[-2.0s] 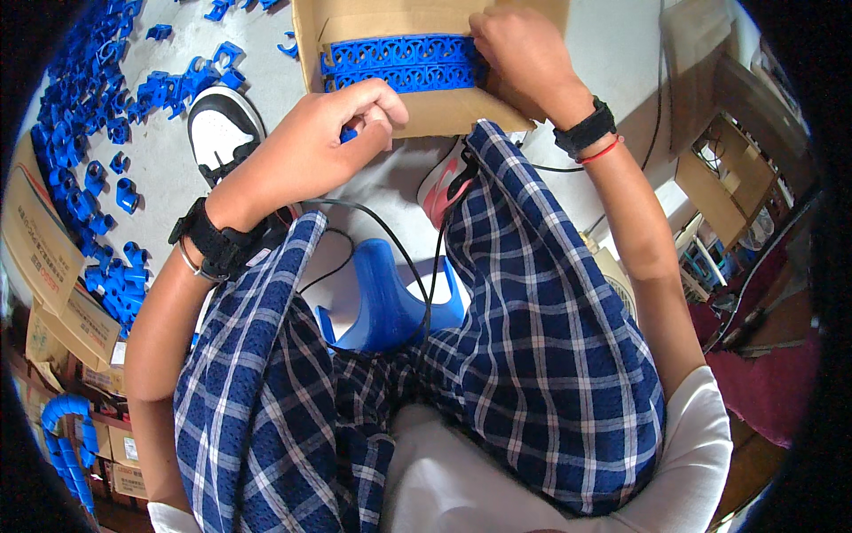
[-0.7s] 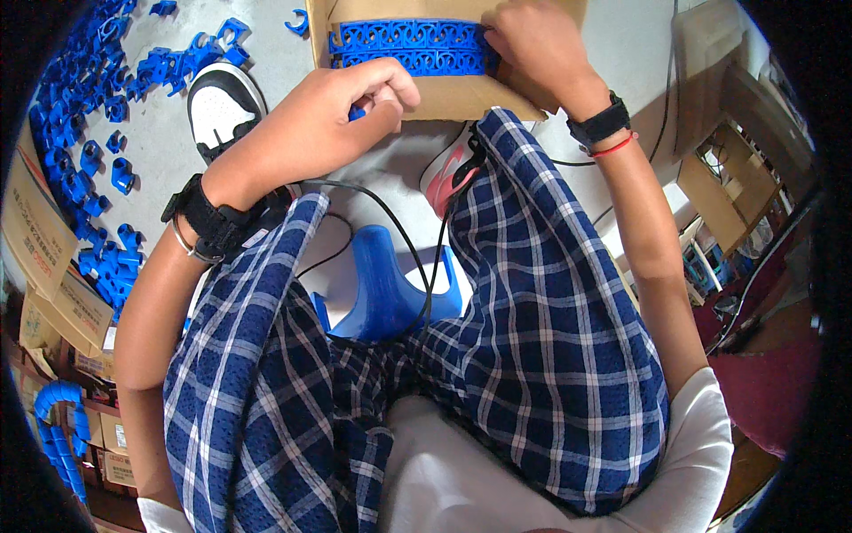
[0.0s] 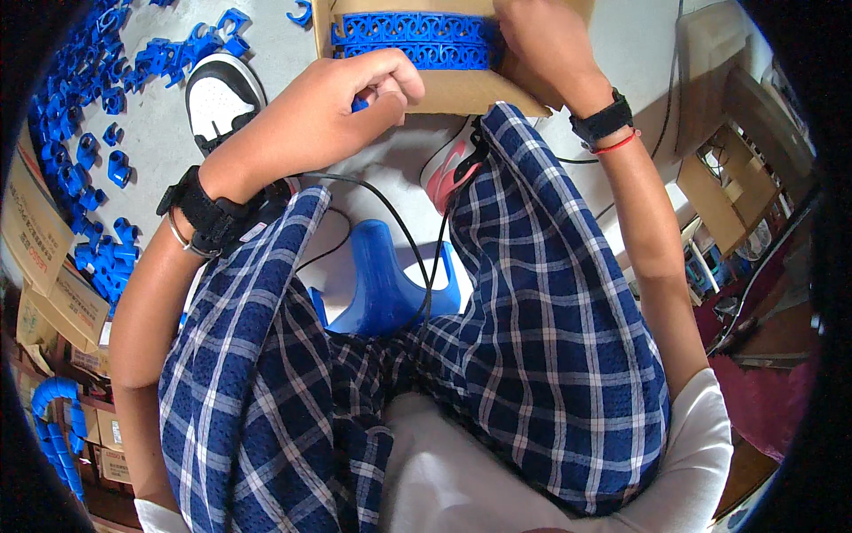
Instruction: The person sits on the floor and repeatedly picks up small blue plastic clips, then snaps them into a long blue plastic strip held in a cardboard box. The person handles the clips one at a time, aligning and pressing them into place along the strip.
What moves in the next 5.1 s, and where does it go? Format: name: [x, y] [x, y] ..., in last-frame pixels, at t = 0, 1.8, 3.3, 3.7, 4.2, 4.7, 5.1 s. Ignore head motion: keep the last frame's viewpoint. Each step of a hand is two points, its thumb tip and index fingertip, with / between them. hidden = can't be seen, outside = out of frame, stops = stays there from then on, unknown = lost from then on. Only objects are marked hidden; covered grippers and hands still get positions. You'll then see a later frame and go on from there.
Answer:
small blue plastic clip: [359, 104] [359, 104] [362, 105] [360, 105] [454, 33] [588, 97] [607, 95]
left hand: [398, 101]/[407, 101] [396, 102]/[407, 102] [396, 103]/[410, 97] [396, 104]/[406, 101] [491, 55]/[489, 19] [610, 129]/[630, 71] outside
right hand: [512, 20]/[517, 25] [505, 24]/[512, 22] [503, 14]/[500, 12] [493, 13]/[489, 6] [510, 57]/[454, 61] [596, 42]/[543, 38] [618, 55]/[592, 62]

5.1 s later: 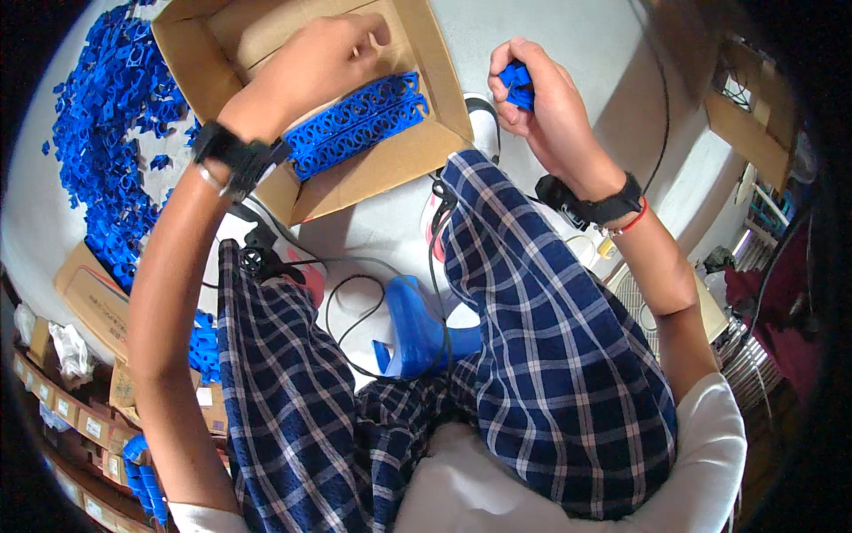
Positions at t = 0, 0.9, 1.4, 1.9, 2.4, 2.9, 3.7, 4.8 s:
small blue plastic clip: [520, 96] [485, 103] [483, 105] stops
left hand: [369, 52]/[378, 42] [370, 82]/[387, 75] [367, 78]/[383, 77] [338, 87]/[343, 94] [329, 84]/[333, 100] [336, 83]/[341, 97] [317, 89]/[314, 105] [309, 102]/[290, 106]
right hand: [509, 44]/[488, 71] [457, 89]/[452, 104] [454, 92]/[450, 105] [456, 92]/[450, 108] [455, 93]/[449, 109] stops

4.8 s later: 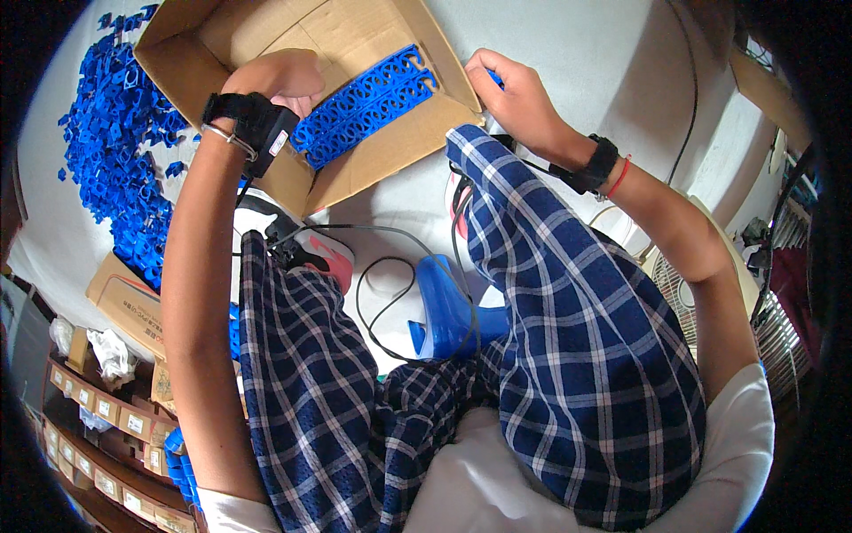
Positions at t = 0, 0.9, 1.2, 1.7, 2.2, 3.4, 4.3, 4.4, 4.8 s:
small blue plastic clip: [497, 77] [499, 77] [499, 78] [511, 62] outside hidden [355, 194] stops
small blue plastic clip: hidden hidden hidden hidden hidden [313, 52] [325, 74] stops
left hand: [319, 89]/[299, 95] [352, 43]/[375, 42] [372, 51]/[393, 50] [343, 29]/[363, 23] [284, 0]/[332, 10] [359, 191]/[356, 183] stops
right hand: [464, 69]/[465, 82] [466, 70]/[467, 79] [467, 71]/[469, 79] [479, 50]/[477, 64] [367, 5]/[378, 21] [314, 65]/[316, 56] [329, 75]/[327, 67] [327, 74]/[326, 64] [319, 80]/[317, 60]

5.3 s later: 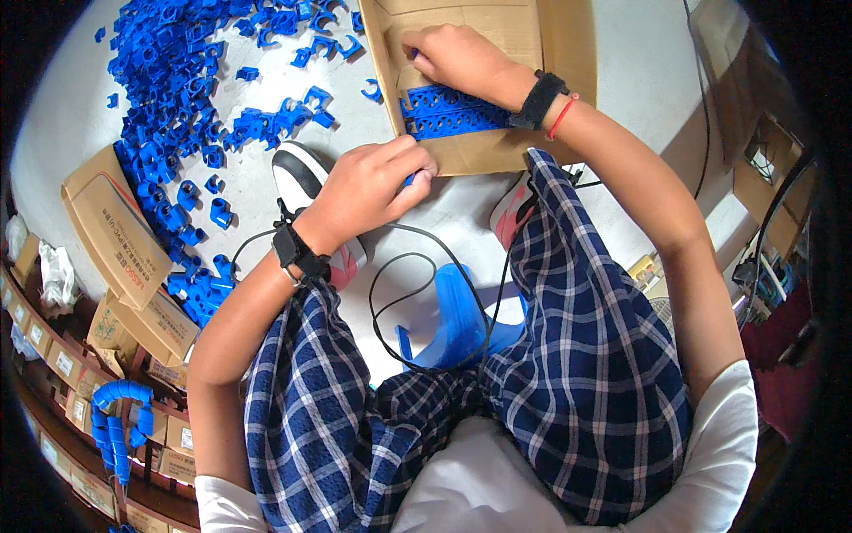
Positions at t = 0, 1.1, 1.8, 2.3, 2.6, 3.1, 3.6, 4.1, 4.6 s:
small blue plastic clip: [409, 180] [409, 178] [408, 149] [384, 112] [400, 91] [444, 43] [450, 52] [433, 48] [444, 60]
small blue plastic clip: [413, 53] [411, 77] [403, 83] stops
left hand: [423, 175]/[424, 172] [426, 177]/[423, 172] [393, 107]/[432, 125] [337, 59]/[412, 80] [355, 61]/[417, 80] [415, 161]/[426, 144] [420, 177]/[425, 165] stops
right hand: [417, 60]/[412, 49] [411, 69]/[404, 61] [415, 34]/[411, 28] [421, 112]/[391, 100] [417, 111]/[402, 84] [437, 54]/[448, 47] [428, 64]/[444, 50] [429, 49]/[416, 25] [444, 63]/[442, 40]

